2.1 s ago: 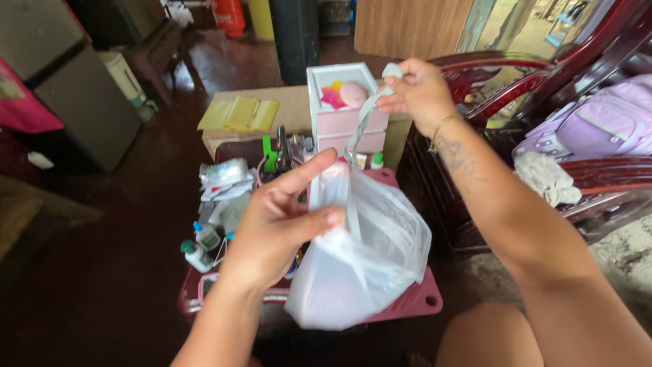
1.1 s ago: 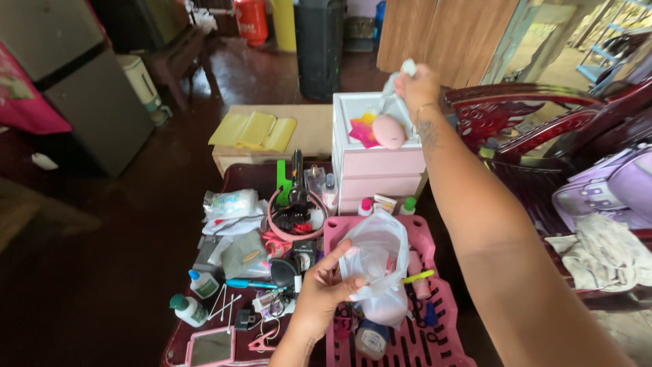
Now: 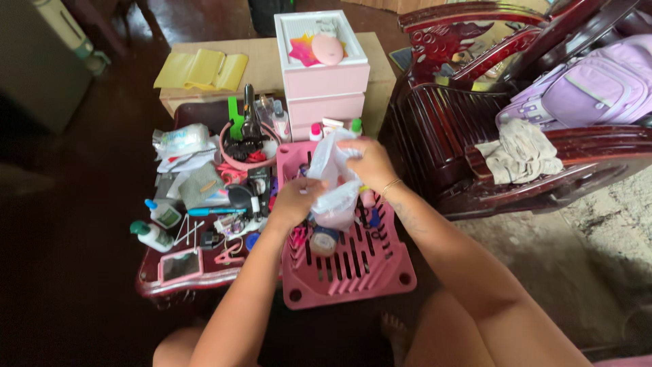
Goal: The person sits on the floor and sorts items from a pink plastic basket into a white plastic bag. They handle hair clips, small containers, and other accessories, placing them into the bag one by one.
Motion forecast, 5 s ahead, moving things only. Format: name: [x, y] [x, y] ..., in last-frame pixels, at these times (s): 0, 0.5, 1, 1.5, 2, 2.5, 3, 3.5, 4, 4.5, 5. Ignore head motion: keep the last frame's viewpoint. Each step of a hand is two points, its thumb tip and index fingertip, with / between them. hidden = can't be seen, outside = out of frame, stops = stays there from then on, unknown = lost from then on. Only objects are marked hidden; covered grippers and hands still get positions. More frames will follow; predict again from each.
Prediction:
white plastic bag: [334, 181] [332, 151] [266, 157] [244, 188] [238, 237] [257, 270] [278, 268] [284, 266] [280, 286] [280, 290] [275, 282]
yellow pen: [364, 189] [364, 189] [364, 189] [364, 189] [343, 180] [321, 171] [286, 209] [268, 230] [273, 233] [279, 248] [294, 231]
yellow pen cap: hidden hidden [327, 176] [327, 176] [327, 177] [303, 182] [263, 228] [262, 240] [276, 250] [280, 256] [274, 241]
left hand: [325, 187]/[318, 182] [301, 124]/[296, 107] [227, 116]/[225, 111] [188, 170]/[183, 164] [184, 236]/[183, 237] [207, 254]/[218, 245] [265, 236]/[268, 228] [270, 235]/[277, 238] [288, 254]/[282, 244] [289, 259]/[288, 247] [254, 273]/[261, 253]
right hand: [349, 161]/[340, 146] [364, 127]/[361, 102] [358, 164]/[352, 160] [360, 185]/[359, 185] [332, 181]/[331, 175] [321, 188]/[318, 183] [287, 227]/[280, 221] [301, 225]/[292, 213] [308, 215]/[297, 208] [296, 240]/[295, 235] [316, 223]/[313, 216]

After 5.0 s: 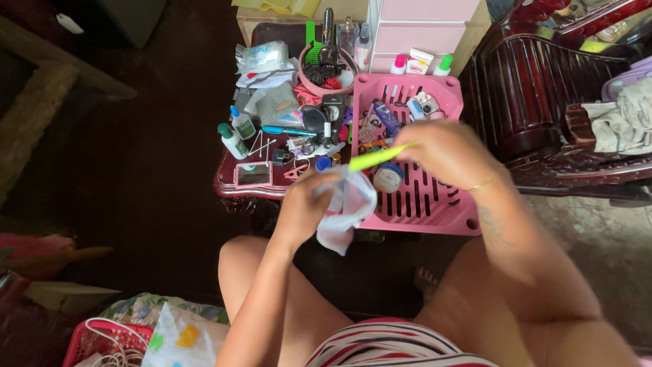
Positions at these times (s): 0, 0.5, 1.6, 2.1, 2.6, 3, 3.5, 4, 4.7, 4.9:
white plastic bag: [346, 207] [322, 208] [338, 211] [336, 212] [331, 217] [333, 220] [342, 201] [418, 136] [406, 176] [403, 181]
yellow pen: [385, 154] [303, 136] [309, 139] stops
yellow pen cap: [362, 162] [290, 138] [293, 132] stops
small jar with blue lid: [388, 177] hidden [384, 180] [404, 152] [295, 131] [279, 138] stops
left hand: [328, 196]/[337, 178] [305, 207]/[306, 186] [317, 213]/[321, 189] [315, 215]/[319, 190] [315, 220]/[317, 197] [316, 222]/[320, 202] [320, 206]/[322, 179] [383, 127]/[392, 74] [388, 175]/[387, 156] [380, 166]/[376, 149]
right hand: [399, 155]/[396, 148] [326, 136]/[315, 132] [390, 197]/[377, 172] [412, 138]/[399, 141] [296, 132]/[295, 117] [282, 147]/[281, 128] [385, 121]/[389, 117] [457, 130]/[456, 128] [419, 114]/[415, 111] [411, 124]/[409, 121]

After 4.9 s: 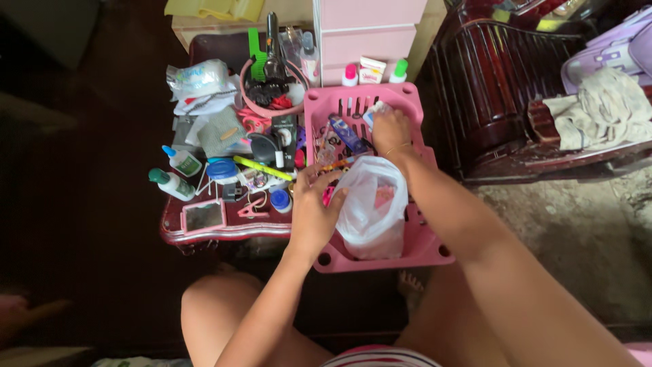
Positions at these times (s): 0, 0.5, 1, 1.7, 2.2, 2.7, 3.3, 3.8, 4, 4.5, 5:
blue and white tube: [371, 115] [369, 96] outside hidden hidden hidden hidden hidden hidden hidden hidden
pink cylindrical bottle: [401, 144] [401, 144] [401, 144] [400, 141] [405, 135] [406, 114] [407, 112] [382, 170] [360, 201] [362, 208] [364, 208]
left hand: [345, 193]/[338, 173] [360, 127]/[354, 100] [374, 91]/[370, 68] [392, 148]/[395, 120] [419, 138]/[398, 109] [387, 97]/[397, 124] [366, 156]/[364, 144] [343, 196]/[343, 177] [329, 207]/[341, 187] [332, 207]/[329, 192] [339, 189]/[331, 172]
right hand: [381, 126]/[379, 122] [377, 102]/[376, 90] outside [438, 67]/[433, 65] [439, 115]/[432, 113] [408, 126]/[400, 102] [426, 105]/[400, 90] [382, 182]/[380, 141] [368, 220]/[353, 192] [404, 133]/[401, 133] [380, 141]/[386, 141]

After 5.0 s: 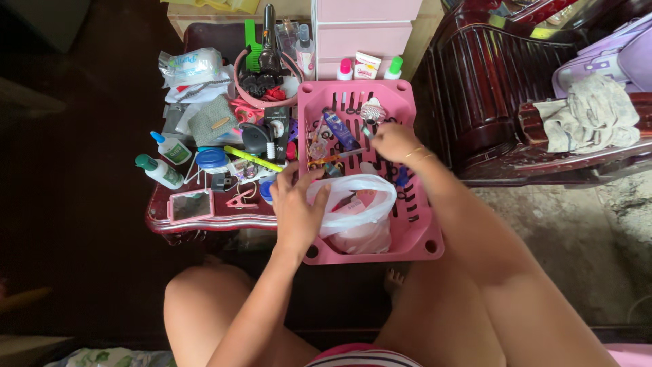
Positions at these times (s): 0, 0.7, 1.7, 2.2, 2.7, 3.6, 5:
metal nail clipper: [371, 136] [399, 124] [392, 124] [384, 127] [380, 130] hidden outside
left hand: [327, 188]/[320, 171] [378, 135]/[374, 132] [373, 127]/[375, 130] [380, 130]/[377, 114] [374, 109]/[371, 105] [354, 8]/[346, 22] outside
right hand: [371, 140]/[378, 141] [393, 130]/[390, 129] [397, 124]/[386, 124] [382, 131]/[378, 137] [379, 136]/[372, 141] [388, 109]/[383, 88] [371, 115]/[371, 105]

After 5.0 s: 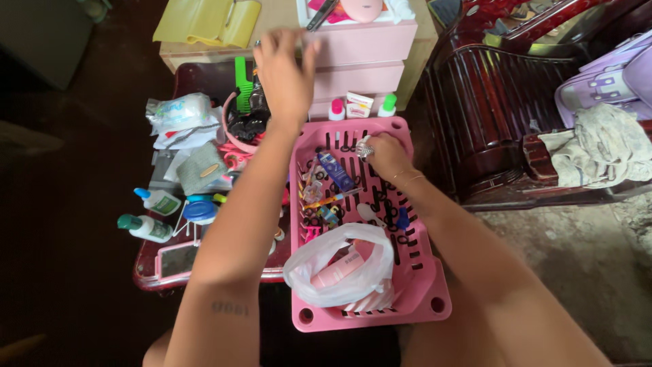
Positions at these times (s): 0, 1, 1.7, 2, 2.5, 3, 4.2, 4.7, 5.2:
white plastic bag: [341, 267] [341, 267] [341, 267] [341, 267] [341, 267] [352, 260] [369, 236] [391, 366] outside
pink cylindrical bottle: [337, 271] [337, 271] [337, 271] [337, 271] [337, 271] hidden hidden hidden outside
silver perfume cap: [364, 149] [365, 155] [359, 151] [365, 139] [362, 186] [371, 236] hidden hidden hidden
clear glass perfume bottle: hidden [284, 78] [281, 76] [264, 63] [345, 209] [354, 215] hidden hidden outside
left hand: [317, 47]/[303, 37] [277, 91]/[270, 62] [285, 84]/[271, 66] [265, 58]/[233, 45] [341, 167]/[317, 163] [327, 252]/[331, 227] [329, 192]/[338, 147] [317, 305]/[322, 214] outside/[327, 354]
right hand: [367, 157]/[366, 147] [363, 164]/[364, 152] [358, 161]/[359, 146] [373, 145]/[365, 130] [378, 204]/[368, 172] [368, 254]/[373, 224] [418, 229]/[424, 226] [526, 306]/[523, 310] outside

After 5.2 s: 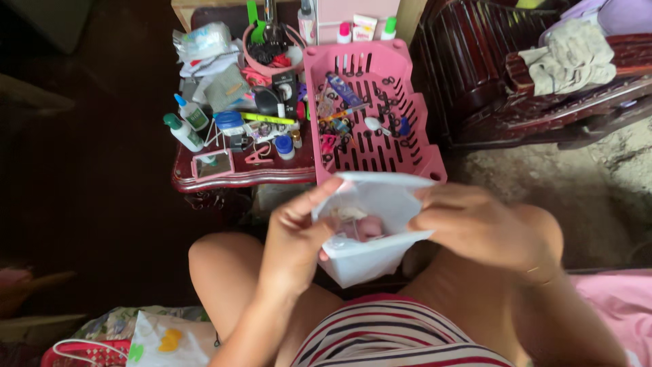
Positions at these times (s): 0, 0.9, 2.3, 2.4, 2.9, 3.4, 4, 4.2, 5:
hot pink hair clip: [328, 145] [328, 145] [328, 145] [328, 145] [328, 145] [329, 149] [370, 135] [367, 140] [365, 203]
left hand: [337, 222]/[343, 181] [340, 242]/[334, 208] [344, 240]/[336, 204] [342, 241]/[334, 206] [342, 240]/[335, 204] [343, 241]/[337, 205] [343, 240]/[336, 207] [345, 239]/[338, 205] [346, 233]/[337, 202]
right hand: [423, 236]/[420, 227] [372, 131]/[371, 129] [348, 143]/[346, 142] [346, 149]/[345, 145] [359, 149]/[363, 143] [339, 147]/[342, 142] [373, 136]/[365, 131] [366, 152]/[364, 150] [353, 227]/[349, 215]

